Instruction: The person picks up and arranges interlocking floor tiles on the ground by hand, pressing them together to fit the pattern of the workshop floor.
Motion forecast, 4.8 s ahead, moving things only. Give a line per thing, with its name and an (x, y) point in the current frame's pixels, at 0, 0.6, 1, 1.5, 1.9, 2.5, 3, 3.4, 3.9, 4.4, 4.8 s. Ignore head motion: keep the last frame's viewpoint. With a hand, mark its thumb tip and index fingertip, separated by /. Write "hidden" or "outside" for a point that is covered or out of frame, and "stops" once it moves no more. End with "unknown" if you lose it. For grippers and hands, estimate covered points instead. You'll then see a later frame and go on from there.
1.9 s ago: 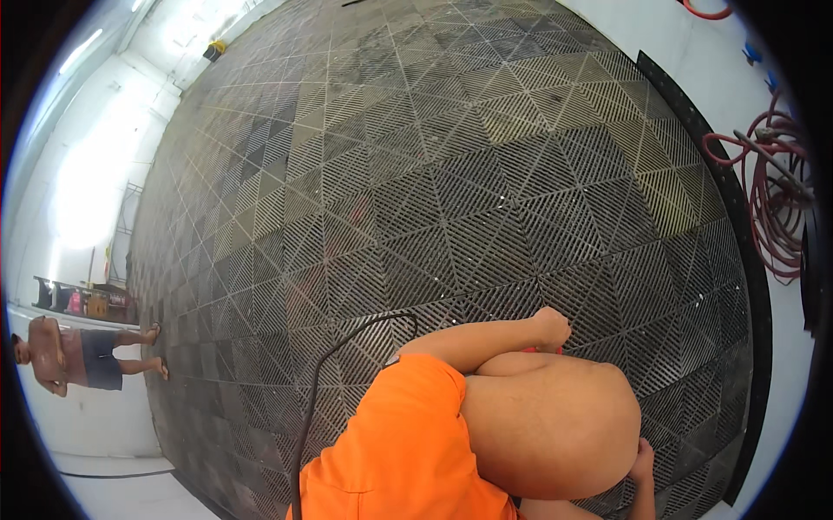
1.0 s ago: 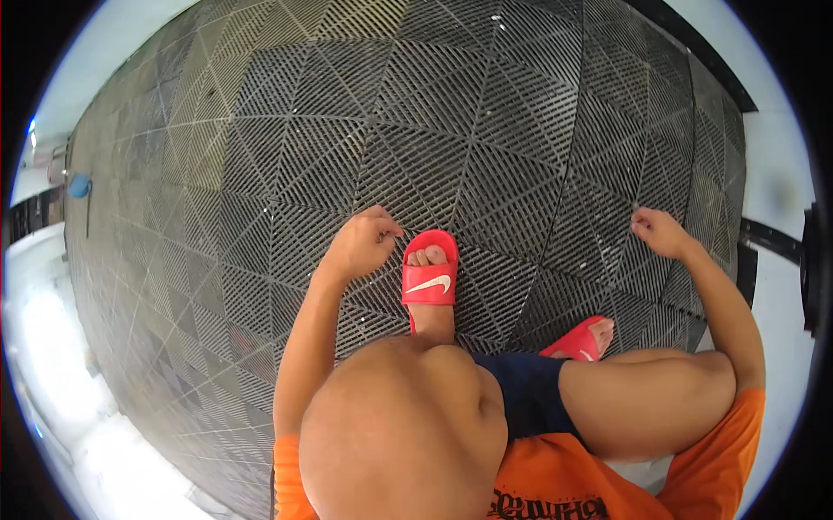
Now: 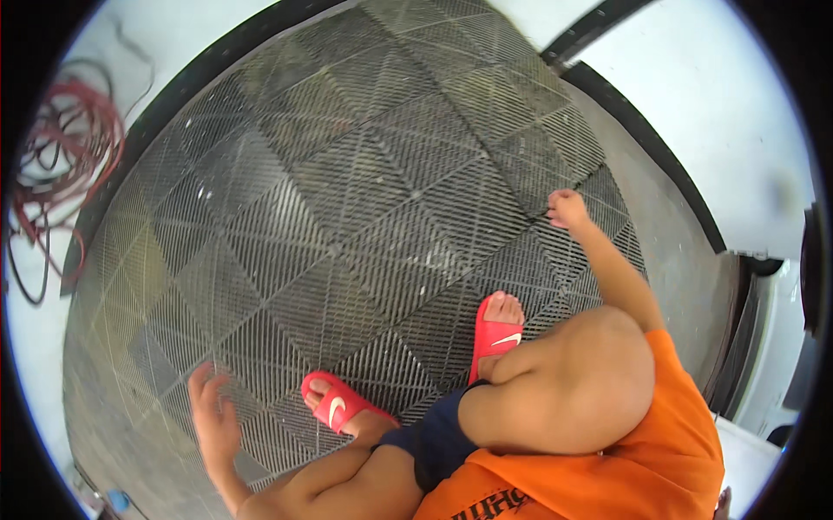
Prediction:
grey-olive ribbed floor tile section: (501, 110) (526, 93) (509, 90) (532, 130) (551, 186) (546, 228) stops
left hand: (221, 403)/(224, 380) (295, 457)/(293, 410) (318, 476)/(311, 448) (307, 481)/(303, 460) (132, 377)/(137, 363) (236, 389)/(222, 385) (254, 387)/(240, 391) (249, 394)/(240, 400) (257, 405)/(245, 407) (256, 408)/(250, 410) (255, 410)/(250, 412)
right hand: (552, 198)/(549, 195) (556, 176)/(565, 193) (582, 163)/(574, 175) (615, 285)/(596, 285) (604, 381)/(596, 386) (470, 217)/(477, 205) (443, 260)/(461, 254) (408, 274)/(422, 249) (387, 359)/(363, 343) (391, 346)/(371, 328) (366, 325)/(362, 291)

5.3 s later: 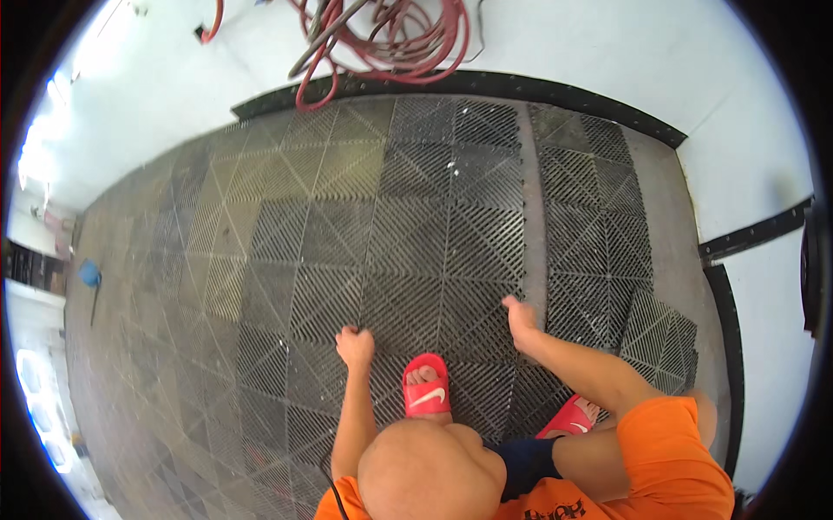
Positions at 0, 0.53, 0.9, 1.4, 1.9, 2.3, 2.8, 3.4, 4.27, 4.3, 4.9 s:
dark ribbed floor tile section with white spots: (449, 201) (457, 202) (450, 199) (447, 189) (564, 202) (671, 245) (654, 236) stops
dark and olive ribbed floor tile section: (600, 212) (600, 212) (600, 212) (600, 212) (600, 212) (600, 212) (600, 212) (592, 215) (561, 223) (562, 224) (512, 239)
left hand: (362, 333)/(353, 329) (366, 338)/(357, 333) (364, 342)/(350, 334) (371, 334)/(371, 330) (425, 282)/(428, 277) (483, 218)/(479, 220) (545, 188)/(532, 186) (566, 305)/(557, 305) (515, 280)/(505, 289) (512, 281)/(502, 291) (453, 291)/(444, 302)
right hand: (495, 301)/(503, 306) (493, 302)/(524, 310) (503, 295)/(522, 305) (511, 253)/(525, 272) (672, 257)/(674, 274) (765, 287)/(768, 289) (617, 346)/(622, 328) (598, 351)/(612, 321) (601, 335)/(616, 332) (602, 335)/(609, 335) (564, 332)/(559, 336)

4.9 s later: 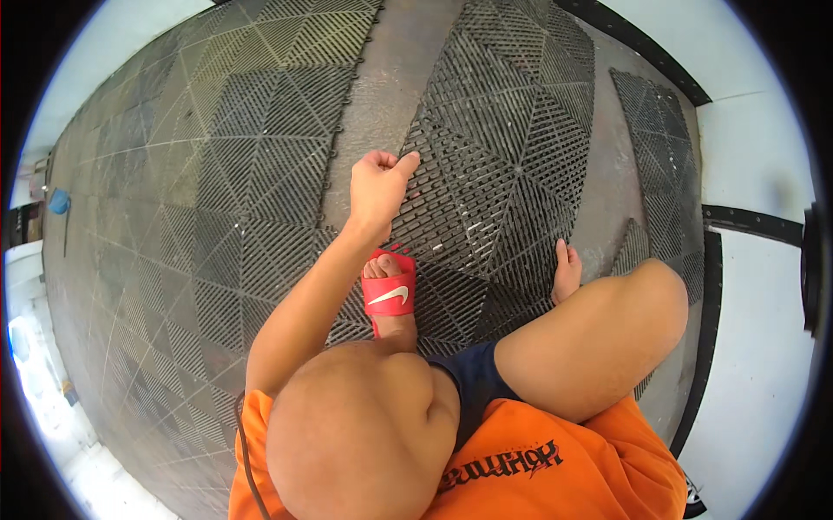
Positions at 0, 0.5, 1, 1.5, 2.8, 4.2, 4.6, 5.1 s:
dark and olive ribbed floor tile section: (510, 117) (442, 96) (432, 88) (437, 85) (432, 93) (440, 86) stops
left hand: (409, 154)/(397, 167) (320, 171)/(318, 186) (319, 167)/(314, 181) (317, 163)/(310, 175) (311, 206)/(302, 208) outside outside outside
right hand: (564, 242)/(557, 246) (511, 223)/(527, 203) (505, 200)/(518, 181) (498, 202)/(516, 184) (493, 203)/(517, 185) unknown

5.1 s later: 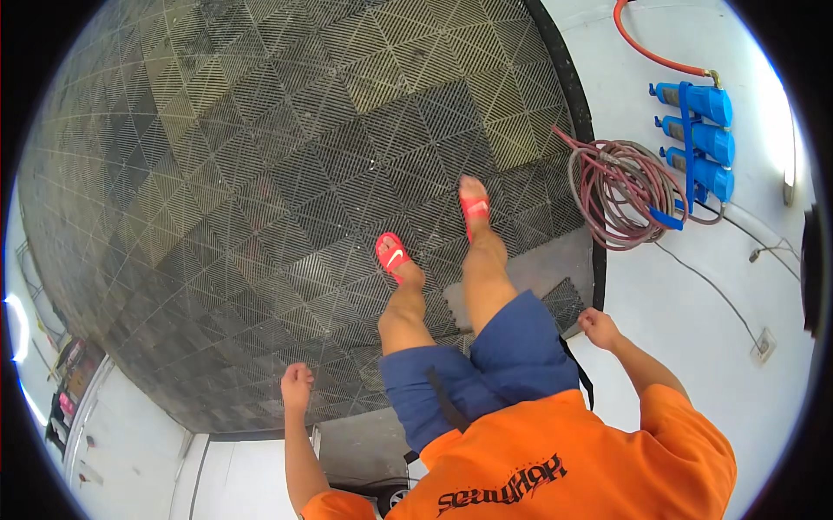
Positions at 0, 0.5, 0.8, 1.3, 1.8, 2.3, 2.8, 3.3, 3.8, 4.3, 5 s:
left hand: (302, 366)/(306, 366) (365, 288)/(368, 288) (385, 311)/(386, 314) (439, 315)/(440, 318) (449, 299)/(449, 305) (433, 323)/(436, 323) (377, 478)/(378, 476) (559, 457)/(555, 450) (588, 445)/(589, 438) (532, 441)/(533, 435) (410, 503)/(411, 498)
right hand: (581, 318)/(582, 319) (613, 323)/(613, 326) (629, 320)/(628, 326) (649, 321)/(651, 320) (635, 329)/(637, 331) (634, 319)/(634, 320) (682, 310)/(682, 306) (703, 295)/(701, 280) (644, 386)/(641, 367) (664, 290)/(669, 283) (486, 379)/(488, 361)

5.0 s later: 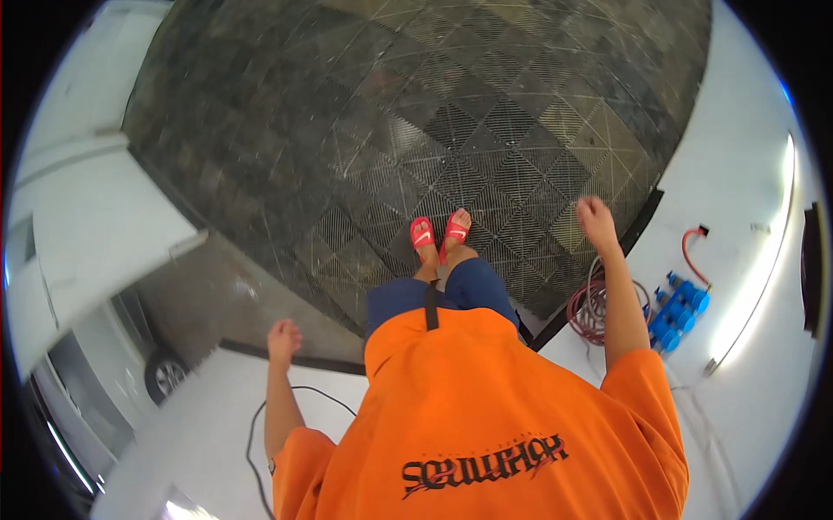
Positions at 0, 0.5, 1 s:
left hand: (289, 321)/(291, 320) (346, 212)/(348, 213) (411, 149)/(414, 155)
right hand: (583, 206)/(581, 207) (575, 320)/(573, 322) (606, 1)/(607, 8)

